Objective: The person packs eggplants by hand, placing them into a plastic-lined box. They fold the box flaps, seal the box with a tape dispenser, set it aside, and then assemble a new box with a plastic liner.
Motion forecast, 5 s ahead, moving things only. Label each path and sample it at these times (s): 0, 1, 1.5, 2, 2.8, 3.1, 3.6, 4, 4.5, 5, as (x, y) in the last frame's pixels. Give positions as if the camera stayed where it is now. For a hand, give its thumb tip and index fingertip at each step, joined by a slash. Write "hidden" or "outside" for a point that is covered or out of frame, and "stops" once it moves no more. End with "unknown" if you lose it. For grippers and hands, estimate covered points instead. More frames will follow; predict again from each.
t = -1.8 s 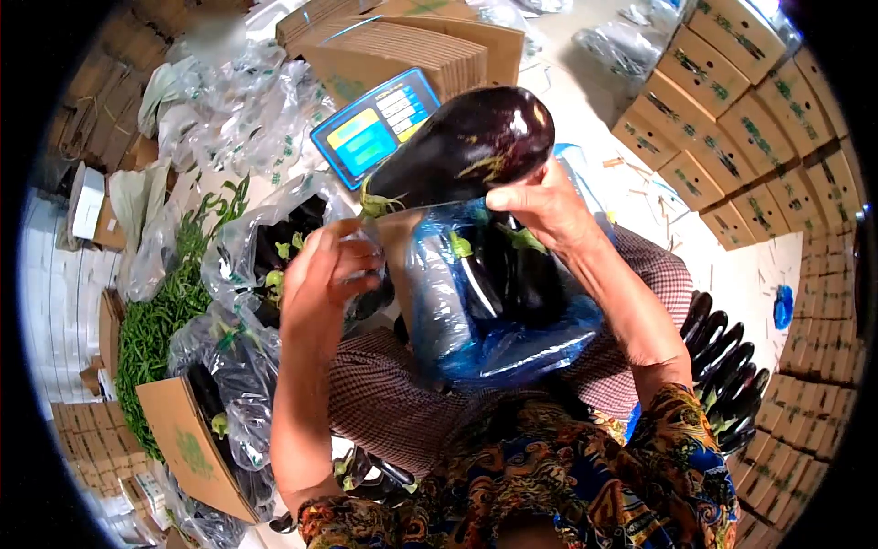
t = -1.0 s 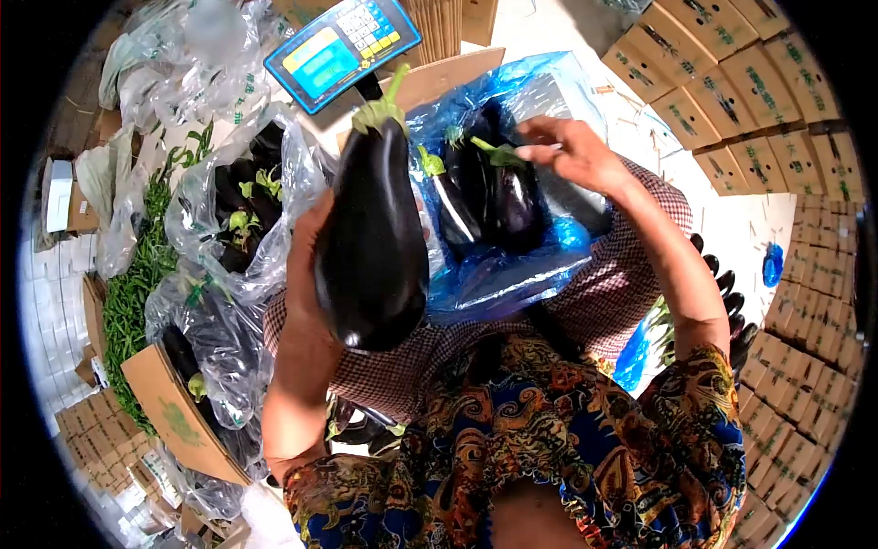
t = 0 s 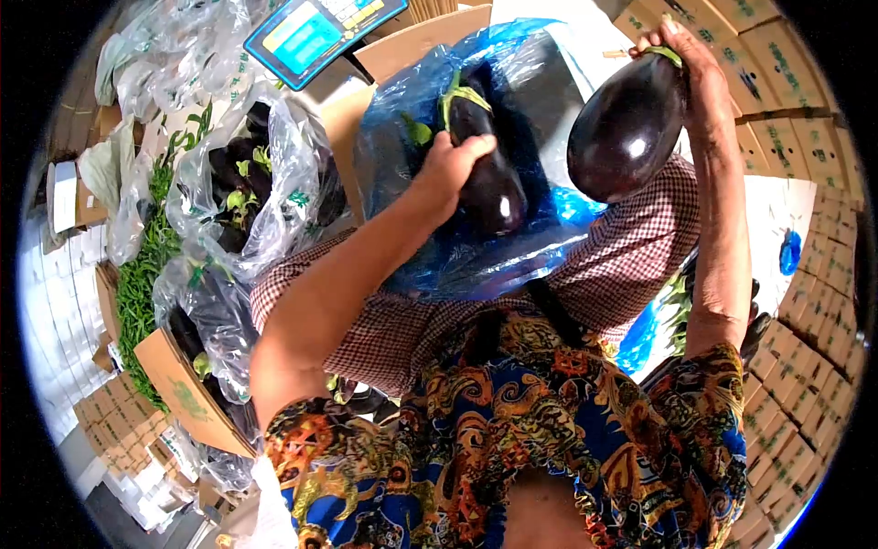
large long dark eggplant: (486, 167) (500, 169) (492, 178) (490, 151) (502, 160) stops
plump glossy purple eggplant: (627, 126) (606, 137) (605, 144) (596, 149) (488, 199) (465, 181) (230, 166) hidden hidden hidden
left hand: (494, 145)/(482, 136) (514, 141)/(476, 140) (507, 140)/(451, 133) (518, 163)/(453, 138) (506, 193)/(494, 138) (474, 191)/(431, 124) (237, 190)/(200, 144) (239, 227)/(223, 198) (335, 307)/(310, 298) (321, 303)/(301, 288)
right hand: (670, 25)/(657, 37) (630, 50)/(622, 62) (637, 52)/(629, 72) (630, 53)/(620, 71) (466, 76)/(463, 101) (476, 64)/(454, 83) (450, 114)/(447, 103) (462, 126)/(459, 107) (470, 119)/(452, 95) (464, 119)/(449, 92)

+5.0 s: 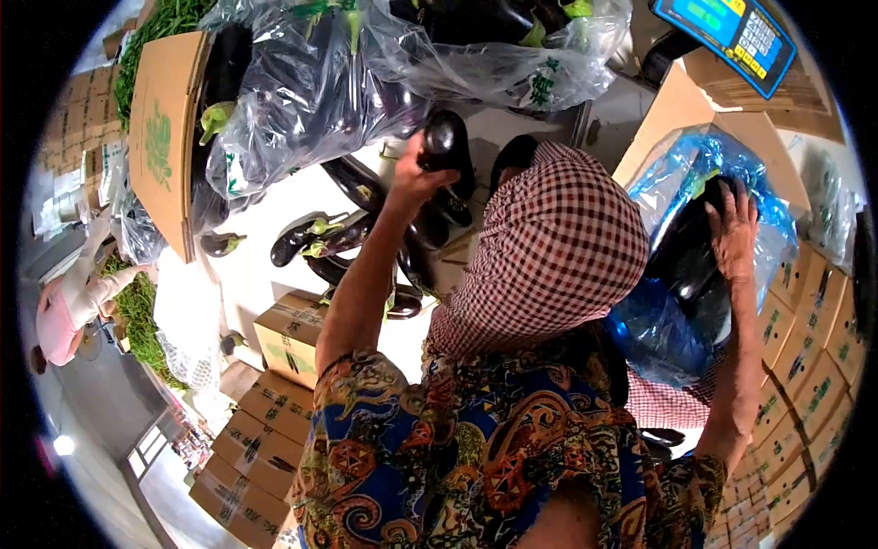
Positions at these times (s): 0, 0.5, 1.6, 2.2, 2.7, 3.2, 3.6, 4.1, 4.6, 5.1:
slender purple eggplant: (446, 148) (333, 82) (720, 206) (716, 195) (711, 199) (718, 217) (717, 212) (711, 206) (708, 203) (700, 195)
blue plastic liner bag: (697, 258) (697, 258) (697, 258) (697, 258) (697, 258) (692, 252) (694, 246) (689, 241) (700, 245) (692, 236)
left hand: (459, 174)/(441, 135) (261, 126)/(333, 22) (702, 230)/(712, 190) (698, 235)/(710, 206) (699, 170)/(699, 155) (713, 178)/(707, 163) (720, 175)/(711, 161) (709, 169)/(705, 163) (712, 173)/(731, 166) (697, 158)/(701, 152)
right hand: (712, 206)/(724, 182) (715, 215)/(729, 191) (726, 227)/(739, 204) (701, 237)/(728, 200) (709, 230)/(730, 198) (667, 283)/(675, 254) (670, 262)/(674, 243) (664, 252)/(675, 240) (671, 259)/(671, 254) (668, 254)/(674, 236)

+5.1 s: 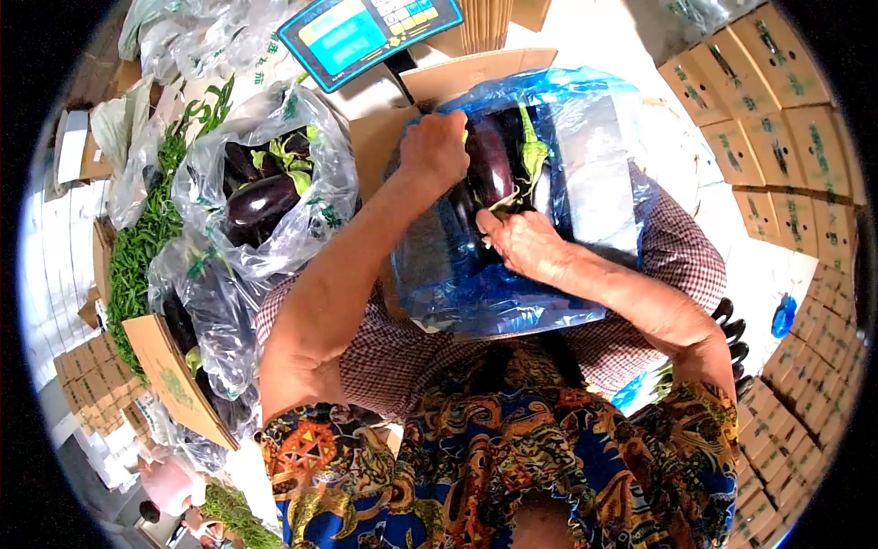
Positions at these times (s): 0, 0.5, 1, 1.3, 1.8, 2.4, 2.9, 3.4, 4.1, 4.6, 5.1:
blue plastic liner bag: (517, 203) (519, 201) (511, 189) (508, 189) (506, 189) (510, 193) (500, 197) (523, 202) (506, 208) (523, 211) (514, 193)
left hand: (454, 141)/(454, 132) (449, 139)/(444, 121) (424, 130)/(416, 115) (413, 119)/(405, 116) (434, 129)/(408, 109) (411, 123)/(407, 115) (440, 116)/(428, 124) (467, 210)/(463, 189) (504, 274)/(514, 261) (450, 208)/(433, 171) (508, 190)/(514, 157)
right hand: (506, 243)/(492, 225) (520, 223)/(517, 220) (581, 119)/(588, 61) (571, 112)/(589, 53) (569, 116)/(590, 54) (591, 93)/(591, 81) (530, 155)/(532, 133) (598, 109)/(589, 84) (580, 273)/(571, 260) (581, 260)/(584, 215) (490, 202)/(490, 181)

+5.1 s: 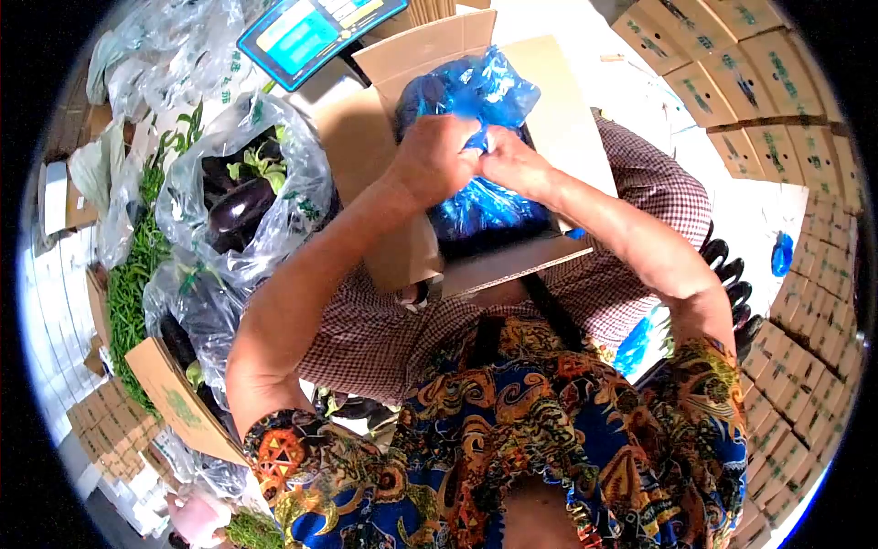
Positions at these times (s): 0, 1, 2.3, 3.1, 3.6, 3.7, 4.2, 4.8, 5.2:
blue plastic liner bag: (473, 144) (464, 147) (479, 160) (493, 147) (493, 147) (493, 147) (493, 147) (493, 147) hidden
cardboard box: (466, 162) (466, 162) (469, 165) (465, 163) (464, 160) (453, 164) (436, 167) (475, 140) (481, 133)
left hand: (469, 145)/(469, 113) (500, 171)/(500, 168) (481, 126)/(476, 83) (481, 140)/(483, 91) (487, 144)/(477, 101) (484, 144)/(475, 101) (360, 158)/(344, 143) (463, 79)/(432, 46) (484, 95)/(464, 56)
right hand: (454, 161)/(453, 144) (473, 128)/(450, 114) (486, 217)/(465, 162) (510, 213)/(503, 167) (551, 147)/(562, 130) (520, 177)/(533, 134) (484, 238)/(485, 166) (454, 169)/(448, 137) (485, 135)/(493, 98)

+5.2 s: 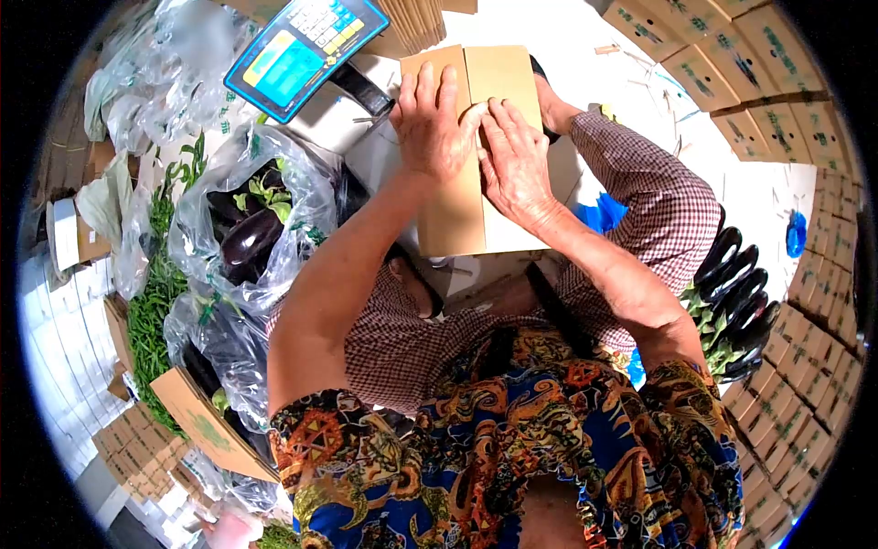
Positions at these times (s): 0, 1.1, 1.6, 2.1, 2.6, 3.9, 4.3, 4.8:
cardboard box: (476, 151) (473, 141) (485, 138) (498, 135) (485, 135) (475, 139) stops
yellow tape dispenser: hidden hidden (621, 140) (621, 140) (637, 116) (449, 89) (437, 96) (418, 105)
left hand: (476, 110)/(450, 72) (452, 63)/(436, 45) (467, 49)/(448, 30) (481, 43)/(460, 31) (469, 45)/(449, 34) (360, 65)/(375, 65) (371, 108)/(395, 100) (373, 124)/(384, 123)
right hand: (481, 152)/(486, 113) (472, 104)/(489, 40) (486, 88)/(487, 24) (629, 125)/(641, 108) (636, 129)/(644, 125) (464, 123)/(462, 74) (449, 126)/(447, 76) (440, 128)/(432, 80)

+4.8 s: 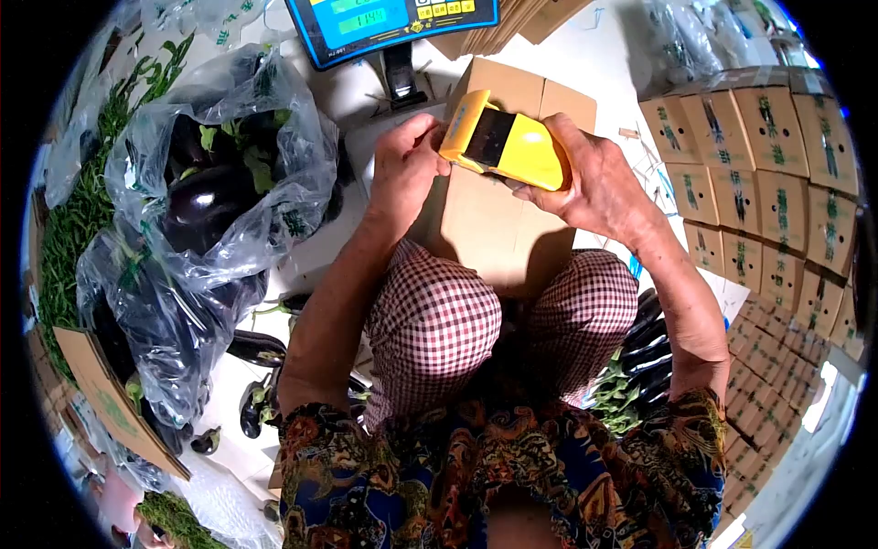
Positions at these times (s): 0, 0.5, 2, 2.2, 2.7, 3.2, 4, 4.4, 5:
cardboard box: (512, 189) (512, 189) (524, 177) (522, 180) (526, 182) (502, 189) (491, 183) (496, 186) (507, 184)
yellow tape dispenser: (505, 144) (540, 166) (534, 174) (534, 170) (615, 209) (593, 215) (460, 153) (544, 191) (566, 217)
left hand: (439, 134)/(450, 138) (375, 140)/(384, 153) (536, 97)/(539, 63) (540, 103)/(539, 77) (539, 100)/(538, 72) (427, 180)/(442, 197) (434, 125)/(439, 116) (435, 124)/(425, 113) (425, 122)/(437, 124)
right hand: (528, 189)/(545, 134) (564, 211)/(574, 155) (573, 199)/(581, 161) (575, 201)/(585, 163) (630, 226)/(637, 203) (605, 227)/(611, 201) (513, 178)/(509, 134) (584, 223)/(587, 195) (569, 230)/(578, 207)

